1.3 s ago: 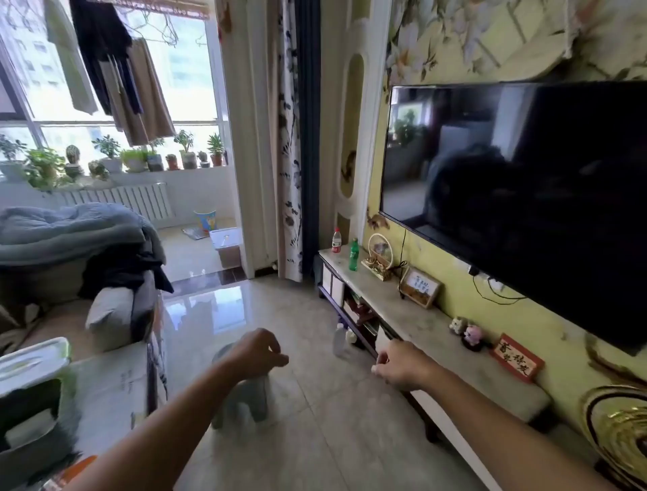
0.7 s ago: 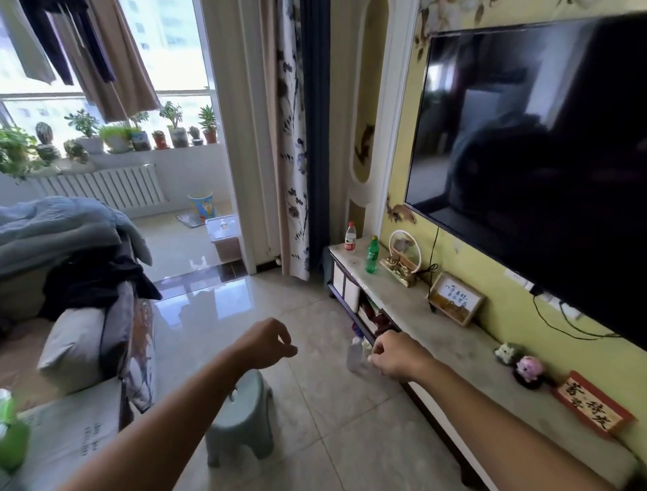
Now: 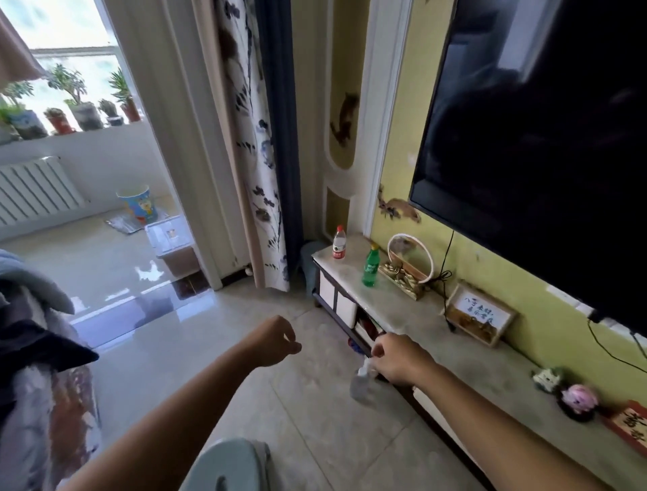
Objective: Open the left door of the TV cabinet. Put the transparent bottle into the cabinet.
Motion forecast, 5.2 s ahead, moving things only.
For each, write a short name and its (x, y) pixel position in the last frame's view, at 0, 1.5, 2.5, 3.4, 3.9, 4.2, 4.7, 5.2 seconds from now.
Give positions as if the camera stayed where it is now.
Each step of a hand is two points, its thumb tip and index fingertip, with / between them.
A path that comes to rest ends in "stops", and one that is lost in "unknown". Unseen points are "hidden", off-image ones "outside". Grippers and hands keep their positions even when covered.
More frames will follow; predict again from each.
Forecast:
white cabinet door with brown trim: (337, 300) (337, 300) (336, 297) (334, 297) (321, 296) (312, 296) (297, 292) (299, 291)
left hand: (302, 343)/(296, 338) (325, 237)/(326, 238) (340, 312)/(348, 312) (339, 314)/(340, 298) (330, 302)/(321, 293) (310, 305)/(308, 291) (282, 289)/(290, 276) (284, 296)/(295, 281)
right hand: (370, 359)/(373, 360) (349, 246)/(351, 252) (341, 313)/(350, 306) (346, 309)/(354, 307) (324, 321)/(325, 320) (306, 321)/(308, 316) (313, 325)/(316, 319) (316, 327)/(320, 327)

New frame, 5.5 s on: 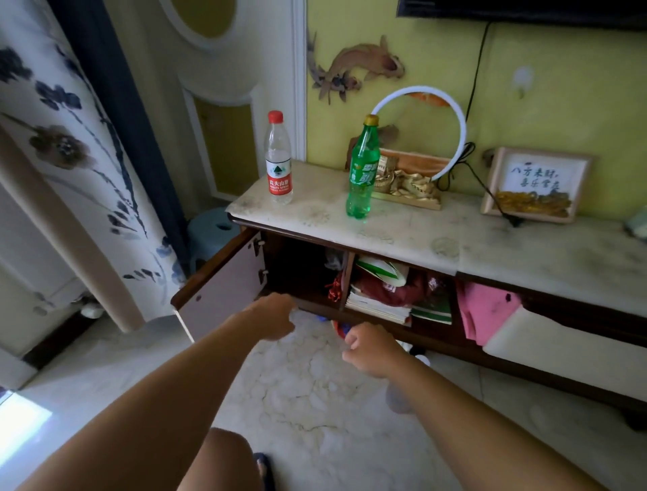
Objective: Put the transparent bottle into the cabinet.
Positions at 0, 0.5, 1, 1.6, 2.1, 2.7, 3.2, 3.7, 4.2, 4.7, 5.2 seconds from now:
transparent bottle with white cap: (403, 392) (403, 392) (404, 380) (398, 374) (339, 320) (302, 279) (295, 259) (295, 252) (289, 253) (291, 251) hidden
left hand: (292, 324)/(293, 305) (364, 367)/(361, 341) (381, 381)/(382, 349) (382, 376)/(370, 336) (347, 339)/(333, 308) (305, 297)/(291, 277) (295, 271)/(284, 264) (290, 270)/(280, 260) (290, 287)/(285, 270) (285, 274)/(284, 258) (279, 266)/(285, 257)
right hand: (348, 352)/(353, 354) (409, 377)/(407, 361) (408, 366)/(415, 344) (397, 350)/(407, 340) (343, 298)/(366, 286) (285, 274)/(297, 252) (276, 263)/(298, 239) (279, 269)/(290, 256) (271, 249)/(292, 236) (283, 253)/(291, 242) (289, 258)/(287, 254)

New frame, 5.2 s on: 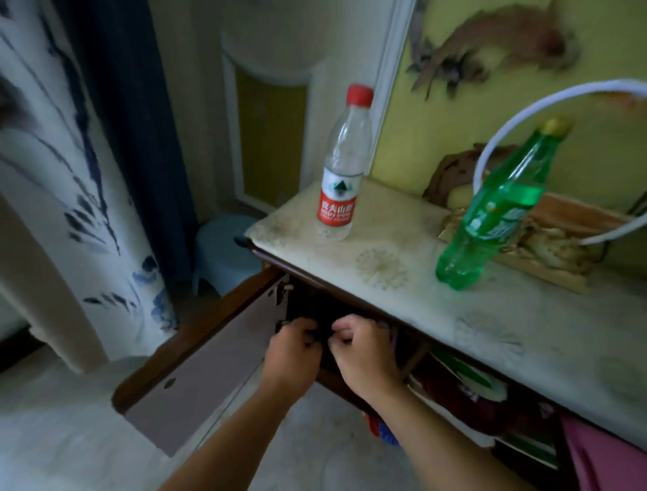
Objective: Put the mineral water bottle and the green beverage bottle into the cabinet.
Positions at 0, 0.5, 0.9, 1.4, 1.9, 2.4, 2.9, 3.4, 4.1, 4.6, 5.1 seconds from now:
mineral water bottle with red cap and label: (343, 172) (343, 172) (329, 184) (328, 185) (300, 267) (287, 343) (325, 328) (336, 314) (342, 309) stops
green soda bottle with yellow cap: (495, 213) (495, 213) (464, 222) (463, 219) (466, 220) (475, 292) (396, 450) (375, 403) (372, 388) (359, 362) (329, 319)
left hand: (312, 344)/(323, 326) (365, 163)/(308, 121) (381, 169)/(340, 134) (371, 172)/(346, 143) (358, 258)/(314, 221) (321, 356)/(286, 304) (346, 342)/(320, 320) (358, 324)/(333, 301) (354, 323)/(335, 313) (304, 350)/(310, 338) (332, 358)/(315, 330)
right hand: (333, 336)/(329, 326) (421, 281)/(429, 262) (479, 227)/(551, 207) (464, 203)/(506, 199) (462, 214)/(502, 202) (460, 326)/(498, 297) outside/(383, 444) (352, 427)/(372, 395) (349, 408)/(370, 387) (337, 374)/(357, 355) (309, 323)/(329, 310)

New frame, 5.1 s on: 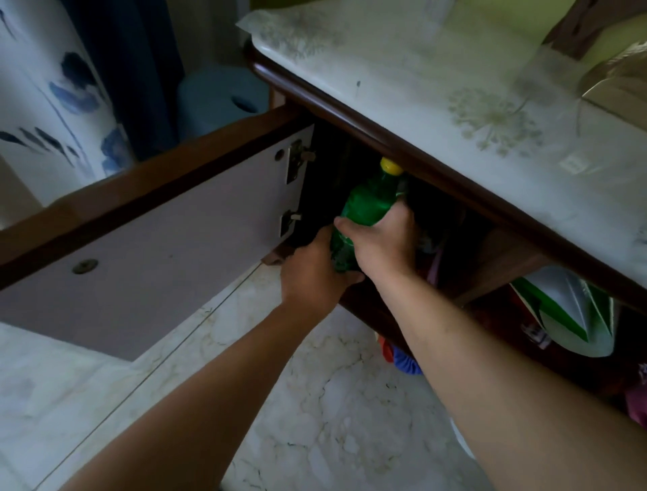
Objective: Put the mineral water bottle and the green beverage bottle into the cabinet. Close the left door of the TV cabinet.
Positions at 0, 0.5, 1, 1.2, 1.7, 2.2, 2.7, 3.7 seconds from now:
white cabinet door with brown trim: (167, 243) (167, 243) (167, 243) (167, 243) (167, 243) (203, 248) (284, 275) (367, 244)
green soda bottle with yellow cap: (364, 215) (359, 204) (360, 193) (366, 195) (366, 195) (366, 195) (366, 195) hidden
left hand: (359, 270)/(338, 230) (353, 234)/(333, 222) (357, 228)/(334, 209) (337, 239)/(328, 220) (357, 283)/(377, 268) (69, 364)/(43, 221) (285, 422)/(305, 393) (449, 368)/(506, 285)
right hand: (334, 217)/(364, 204) (348, 242)/(356, 230) (366, 248)/(387, 228) (370, 261)/(383, 239) (460, 339)/(449, 314) outside outside (552, 431)/(555, 307)

